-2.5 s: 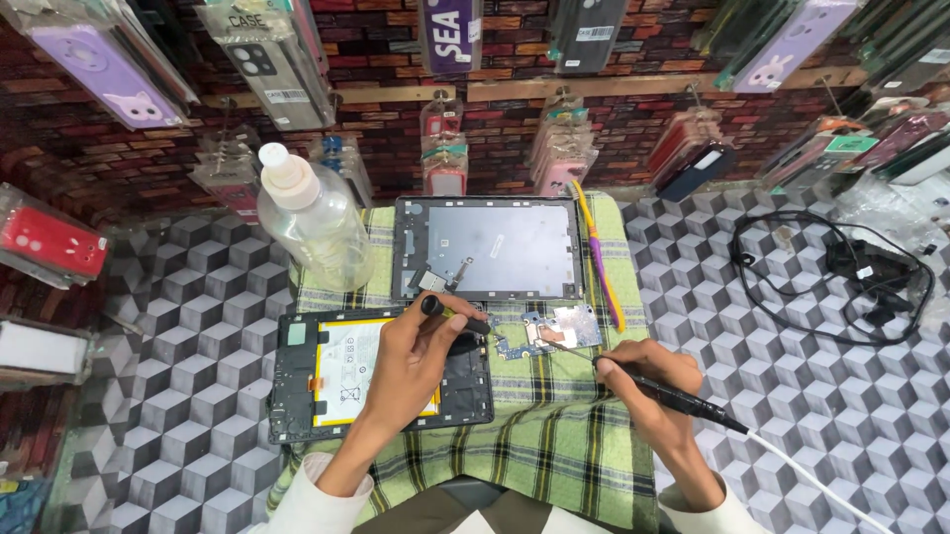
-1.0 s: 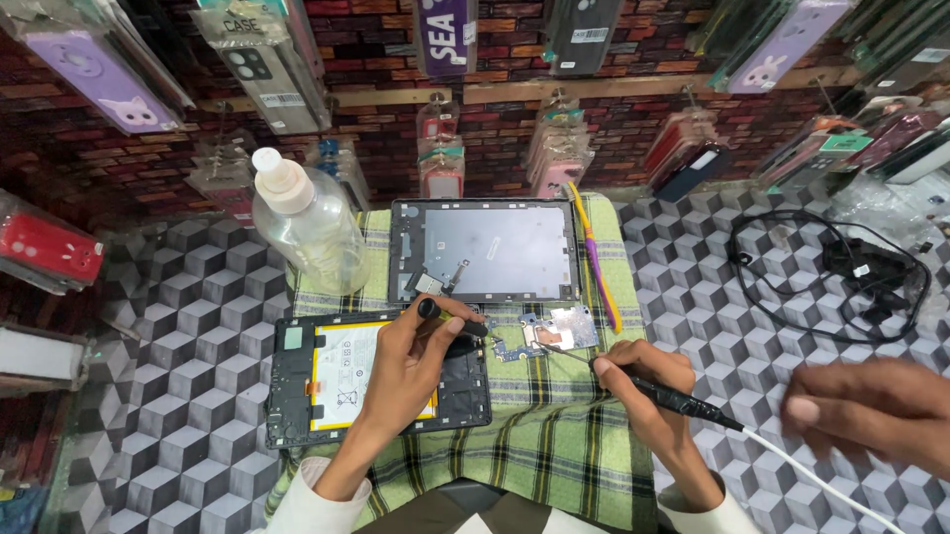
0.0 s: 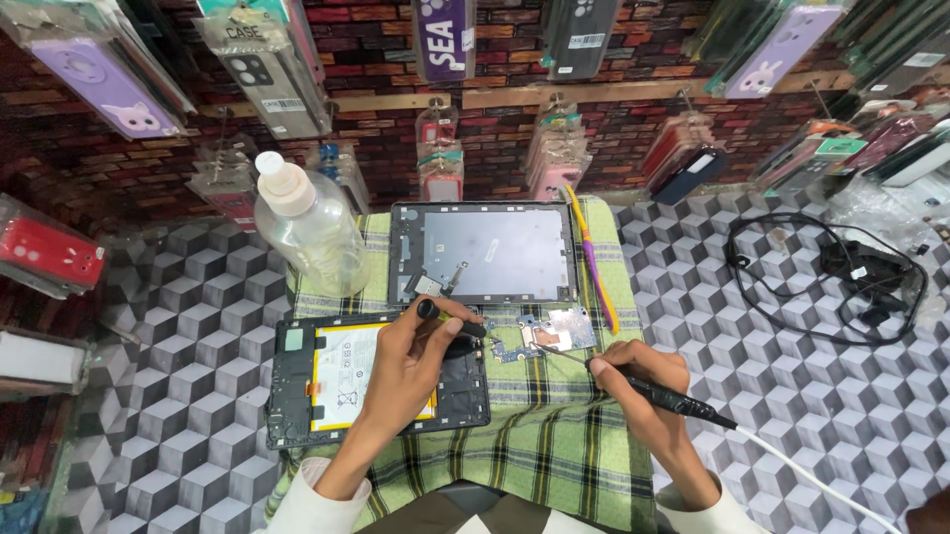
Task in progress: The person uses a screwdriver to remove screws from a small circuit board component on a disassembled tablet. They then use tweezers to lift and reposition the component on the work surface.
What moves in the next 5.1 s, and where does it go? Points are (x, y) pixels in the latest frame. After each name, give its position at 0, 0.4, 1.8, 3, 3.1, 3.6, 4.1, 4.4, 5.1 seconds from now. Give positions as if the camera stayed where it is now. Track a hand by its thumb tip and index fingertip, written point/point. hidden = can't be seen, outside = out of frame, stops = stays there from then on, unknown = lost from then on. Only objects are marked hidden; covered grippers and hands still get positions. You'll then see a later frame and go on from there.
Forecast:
black soldering iron with white cord: (656, 392) (658, 392) (667, 384) (670, 389) (669, 389) (669, 388) (671, 387) (670, 387) (679, 368)
black and green screwdriver: (456, 320) (457, 322) (505, 349) (516, 343) (515, 337) (519, 314) stops
blue circuit board: (545, 334) (545, 334) (545, 334) (547, 327) (542, 321) (541, 312) stops
left hand: (455, 322)/(468, 319) (454, 322)/(467, 319) (513, 376)/(504, 335) (500, 354)/(515, 317) (498, 348)/(514, 309) (513, 337)/(514, 290) stops
right hand: (600, 362)/(602, 372) (602, 362)/(605, 372) (611, 355)/(611, 359) (615, 360)/(614, 363) (615, 360)/(614, 363) (615, 359)/(613, 361) (616, 359)/(613, 361) (616, 360)/(614, 361) (637, 341)/(634, 315)

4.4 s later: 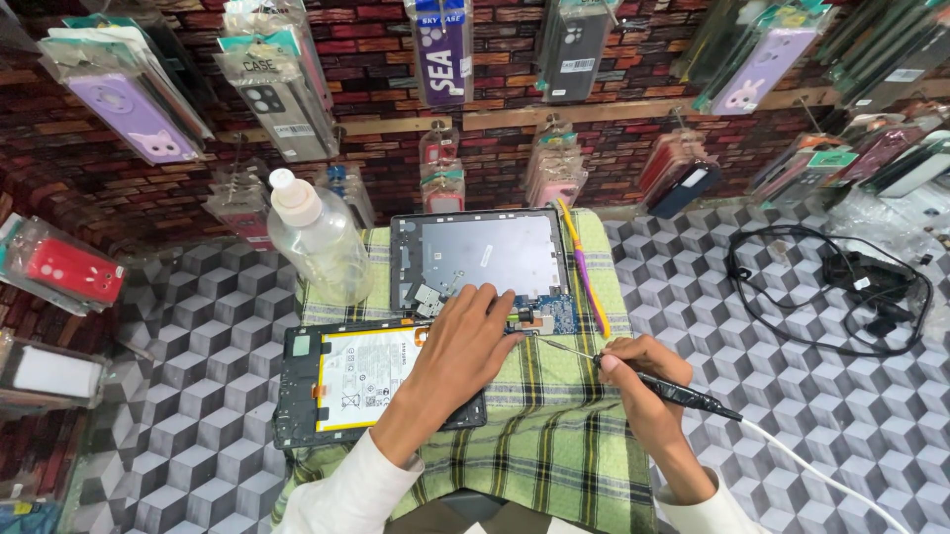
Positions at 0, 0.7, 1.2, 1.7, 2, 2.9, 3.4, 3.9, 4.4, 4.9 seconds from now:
black soldering iron with white cord: (662, 387) (669, 367) (631, 325) (565, 324) (562, 323) (563, 323) (569, 323) (600, 319) (612, 329) (594, 333)
black and green screwdriver: (515, 319) (516, 316) (469, 303) (413, 353) (419, 357) (416, 358) (417, 360) (418, 363) (423, 364) (455, 370)
blue circuit board: (537, 316) (539, 317) (531, 317) (514, 317) (513, 319) (516, 332) (518, 333) (531, 338) (538, 355) (525, 363)
tablet body with yellow-edged battery: (380, 381) (380, 381) (380, 381) (382, 375) (382, 375) (383, 374) (383, 375) (383, 374) (387, 377) (423, 382)
left hand: (514, 339)/(509, 295) (513, 338)/(511, 295) (465, 320)/(464, 289) (439, 426)/(422, 316) (439, 437)/(430, 315) (427, 444)/(436, 299) (427, 445)/(434, 301) (428, 451)/(435, 307) (431, 443)/(443, 303) (469, 446)/(475, 309)
right hand: (610, 362)/(608, 363) (628, 342)/(625, 318) (579, 313)/(587, 303) (527, 350)/(548, 315) (523, 343)/(545, 315) (530, 349)/(524, 314) (532, 354)/(547, 322) (561, 332)/(573, 325) (566, 340)/(583, 329) (545, 346)/(571, 336)

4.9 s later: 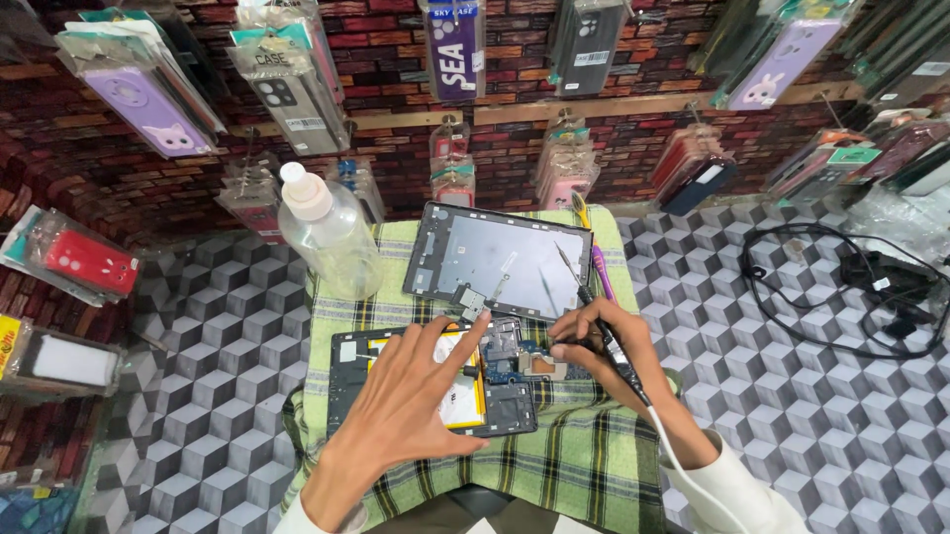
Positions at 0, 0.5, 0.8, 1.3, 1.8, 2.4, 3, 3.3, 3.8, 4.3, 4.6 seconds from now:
black soldering iron with white cord: (606, 335) (590, 343) (605, 335) (621, 338) (624, 337) (621, 337) (627, 337) (613, 328) (621, 321) (621, 325) (650, 355)
black and green screwdriver: (463, 371) (461, 373) (445, 373) (430, 373) (430, 376) (378, 380) (345, 397) (344, 400) (450, 376) (498, 362) (503, 356)
blue circuit board: (534, 365) (531, 363) (533, 363) (543, 359) (546, 357) (544, 357) (550, 353) (541, 348) (547, 335) stops
tablet body with yellow-edged battery: (430, 383) (431, 382) (432, 382) (432, 380) (434, 380) (433, 379) (410, 390) (408, 390) (401, 394) stops
left hand: (476, 448)/(484, 309) (473, 456)/(481, 313) (456, 460)/(469, 312) (444, 458)/(451, 312) (447, 460)/(446, 314) (400, 463)/(393, 320) (375, 474)/(353, 327) (375, 479)/(350, 332) (460, 390)/(469, 331) (498, 375)/(508, 321) (488, 370)/(509, 323)
right hand: (555, 348)/(582, 339) (552, 352)/(571, 341) (558, 347)/(577, 338) (572, 343)/(593, 337) (574, 344)/(595, 337) (574, 345)/(592, 338) (579, 340)/(598, 334) (570, 329)/(588, 320) (574, 321)/(594, 314) (575, 319)/(589, 309) (625, 338)/(603, 321)

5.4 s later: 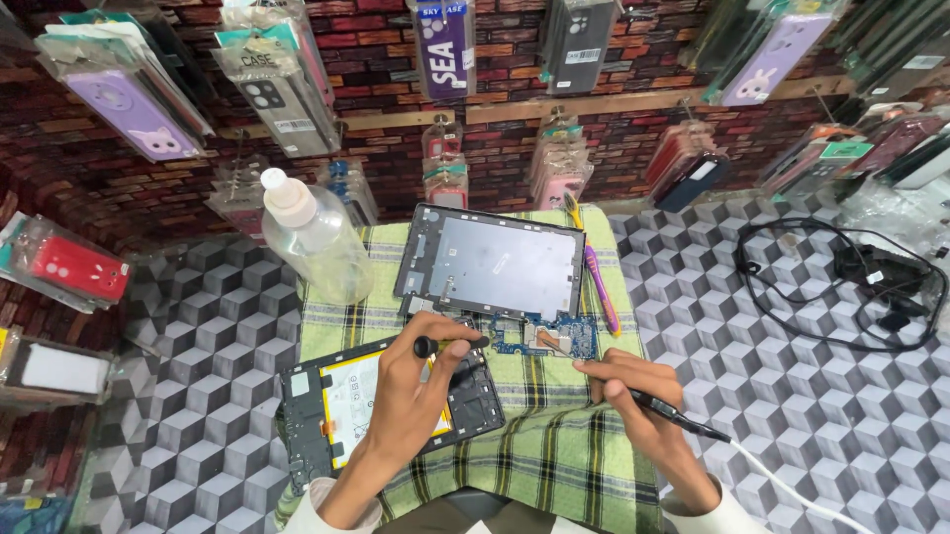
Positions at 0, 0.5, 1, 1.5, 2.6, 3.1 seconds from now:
black soldering iron with white cord: (655, 403) (650, 415) (642, 419) stops
black and green screwdriver: (450, 344) (447, 356) (450, 359) stops
left hand: (463, 342)/(471, 336) (462, 354)/(468, 343) (465, 356)/(471, 347) stops
right hand: (602, 377)/(581, 359) (596, 377)/(592, 372) (589, 382)/(597, 385) stops

